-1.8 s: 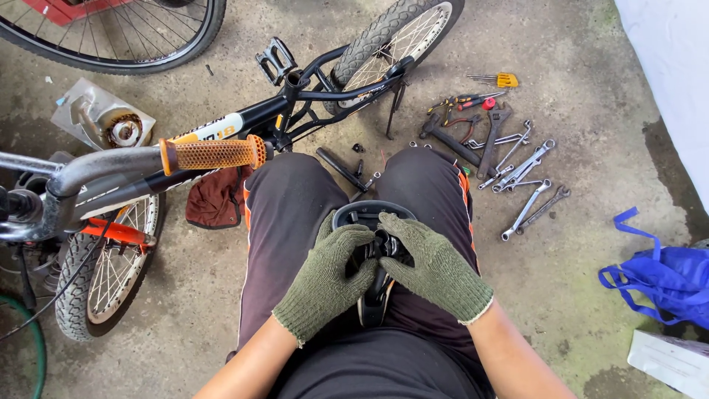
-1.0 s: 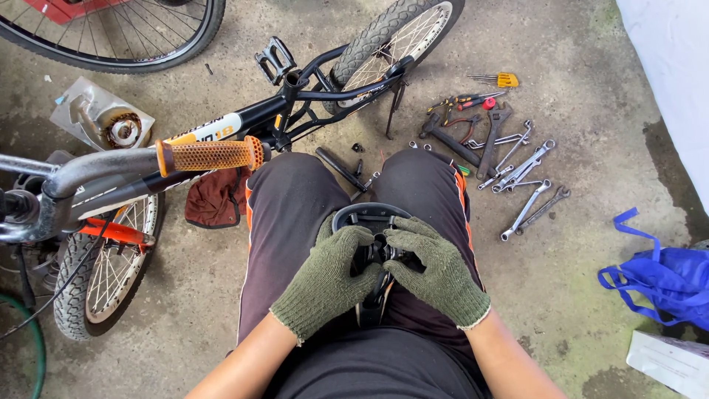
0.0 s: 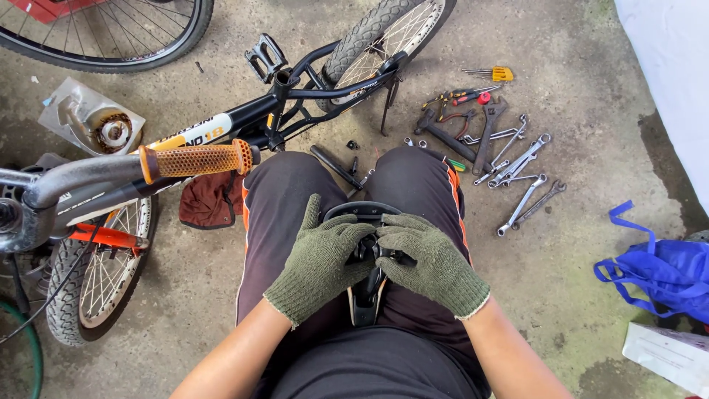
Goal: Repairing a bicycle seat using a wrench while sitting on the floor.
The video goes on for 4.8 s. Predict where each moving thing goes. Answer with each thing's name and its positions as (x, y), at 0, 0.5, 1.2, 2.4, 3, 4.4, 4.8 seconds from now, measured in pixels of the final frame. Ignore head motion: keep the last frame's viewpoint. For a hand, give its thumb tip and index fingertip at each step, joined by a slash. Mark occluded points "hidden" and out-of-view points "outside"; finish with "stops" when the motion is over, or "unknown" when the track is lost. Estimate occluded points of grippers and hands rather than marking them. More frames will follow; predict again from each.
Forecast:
left hand: (370, 267)/(372, 227) (370, 271)/(373, 230) (362, 256)/(362, 238) (357, 251)/(361, 234) (355, 251)/(360, 235) (351, 253)/(356, 236) (349, 256)/(358, 236)
right hand: (382, 264)/(380, 243) (363, 249)/(364, 209) (364, 244)/(349, 210) (363, 245)/(352, 217) (361, 234)/(351, 226) (361, 235)/(358, 227) (357, 239)/(357, 224)

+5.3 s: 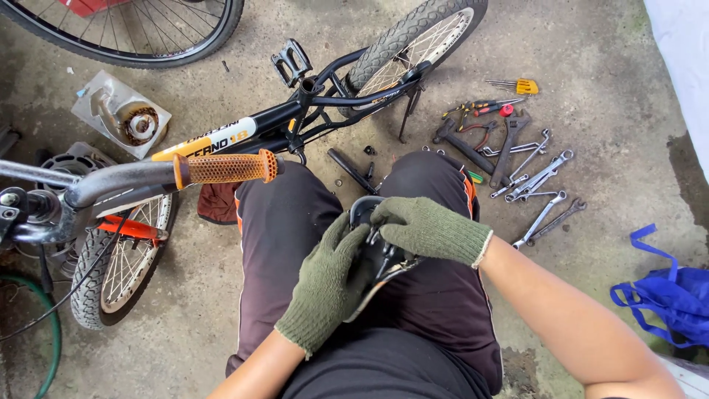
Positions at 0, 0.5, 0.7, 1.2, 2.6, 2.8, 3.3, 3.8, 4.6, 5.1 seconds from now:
black bicycle seat with metal clamp: (374, 253) (380, 231) (378, 226) (369, 221) (373, 222) (374, 222) (373, 229) (365, 226) (344, 214) (343, 219)
left hand: (370, 272)/(363, 225) (366, 239)/(386, 203) (364, 231)/(381, 196) (375, 246)/(377, 197) (372, 240)/(376, 200) (372, 240)/(376, 200) (367, 243)/(377, 203) (367, 238)/(371, 197) (336, 236)/(341, 192) (341, 242)/(346, 200)
right hand: (392, 234)/(378, 223) (391, 223)/(379, 199) (389, 224)/(379, 195) (371, 218)/(368, 187) (374, 219)/(366, 190) (373, 216)/(367, 187) (371, 229)/(366, 206) (365, 224)/(371, 203) (331, 219)/(347, 191) (339, 222)/(341, 200)

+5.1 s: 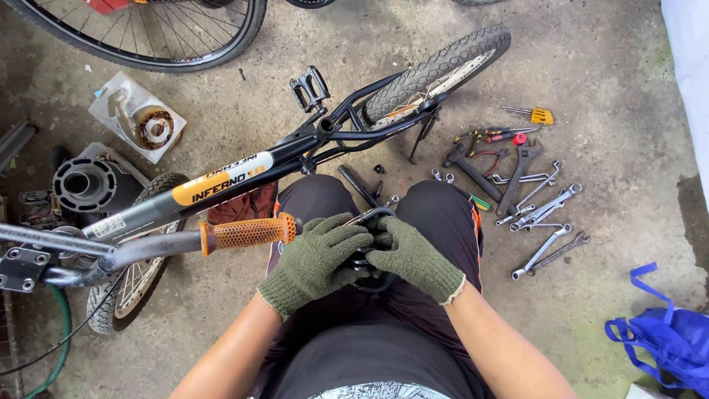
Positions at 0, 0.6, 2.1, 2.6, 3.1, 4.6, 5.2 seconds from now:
black bicycle seat with metal clamp: (364, 254) (365, 257) (358, 248) (354, 248) (353, 250) (356, 244) (353, 240)
left hand: (362, 277)/(369, 236) (364, 276)/(368, 240) (346, 274)/(347, 231) (342, 267)/(345, 232) (341, 268)/(344, 231) (344, 259)/(348, 220) (349, 254)/(346, 221)
right hand: (361, 259)/(362, 232) (364, 256)/(376, 230) (370, 257)/(367, 226) (360, 253)/(355, 235) (355, 258)/(353, 233) (381, 216)/(382, 199) (386, 179)/(366, 160)

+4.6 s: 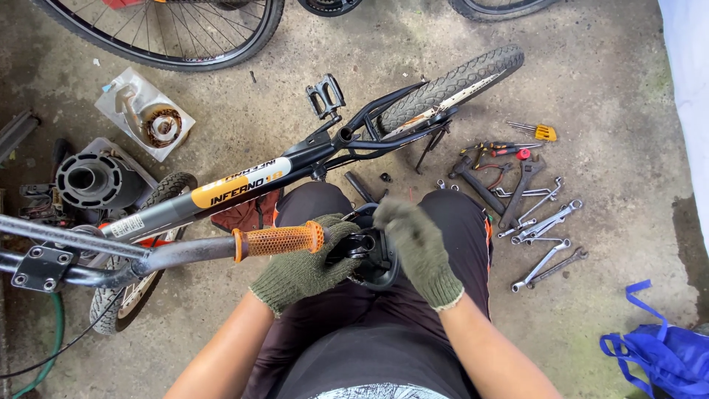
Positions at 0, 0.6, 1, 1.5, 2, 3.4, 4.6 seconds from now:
right hand: (391, 222)/(392, 205) (397, 186)/(377, 166) (370, 237)/(375, 220) (367, 258)/(353, 223) (357, 248)/(365, 221) (350, 252)/(356, 227) (369, 252)/(367, 219)

